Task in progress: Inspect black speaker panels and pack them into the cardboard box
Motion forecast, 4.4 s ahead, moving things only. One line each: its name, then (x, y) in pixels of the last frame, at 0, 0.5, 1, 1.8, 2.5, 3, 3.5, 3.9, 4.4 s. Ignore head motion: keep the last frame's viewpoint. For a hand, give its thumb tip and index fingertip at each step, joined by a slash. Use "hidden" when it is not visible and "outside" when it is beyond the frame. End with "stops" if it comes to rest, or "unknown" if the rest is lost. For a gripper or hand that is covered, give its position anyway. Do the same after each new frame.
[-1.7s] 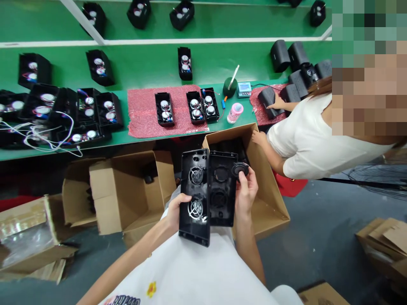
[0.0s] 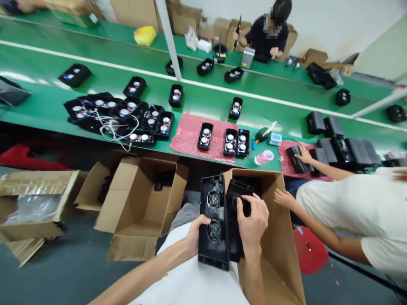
black speaker panel: (214, 221) (178, 184) (149, 194) (159, 162) (166, 141) (151, 145) (130, 168) (128, 182) (183, 191)
black speaker panel: (237, 219) (201, 174) (167, 189) (168, 171) (181, 138) (183, 133) stops
left hand: (208, 220)/(217, 221) (149, 199)/(161, 195) (146, 194)/(154, 195) unknown

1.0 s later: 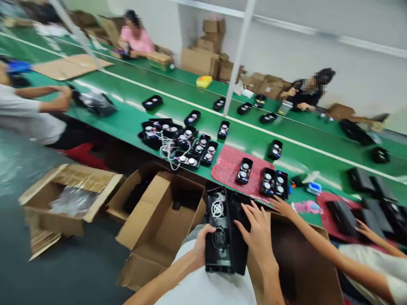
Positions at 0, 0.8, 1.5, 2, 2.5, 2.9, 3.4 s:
black speaker panel: (218, 229) (222, 195) (225, 174) (223, 179) (214, 201) (211, 215) (249, 235)
black speaker panel: (239, 230) (237, 209) (233, 171) (227, 163) stops
right hand: (239, 219)/(243, 205) (233, 199)/(237, 189) (236, 168)/(233, 170) (228, 160)/(229, 163) (228, 189)/(222, 190) (223, 226)/(221, 211) (260, 245)/(255, 230)

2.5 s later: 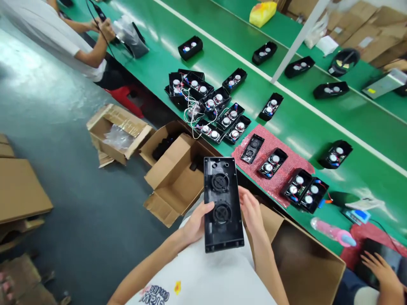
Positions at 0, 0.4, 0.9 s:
black speaker panel: (223, 203) (215, 216) (250, 244)
left hand: (214, 203)/(221, 209) (211, 215)/(217, 214) (253, 240)/(249, 232)
right hand: (243, 192)/(235, 186) (224, 236)/(227, 214) (258, 260)/(259, 242)

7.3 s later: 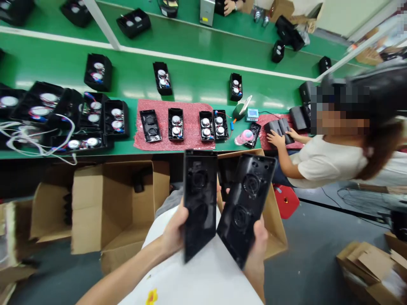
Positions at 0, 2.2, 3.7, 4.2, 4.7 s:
black speaker panel: (247, 208) (239, 181) hidden hidden hidden
left hand: (185, 206)/(210, 187) (227, 183)/(233, 178) (171, 170)/(178, 173) (143, 190)/(137, 189) unknown
right hand: (254, 221)/(245, 189) (235, 172)/(240, 169) unknown

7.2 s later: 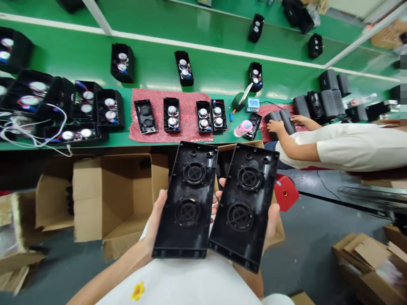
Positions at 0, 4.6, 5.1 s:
black speaker panel: (188, 200) (132, 130) (176, 161)
right hand: (275, 199)/(223, 182) (120, 161)/(144, 135) unknown

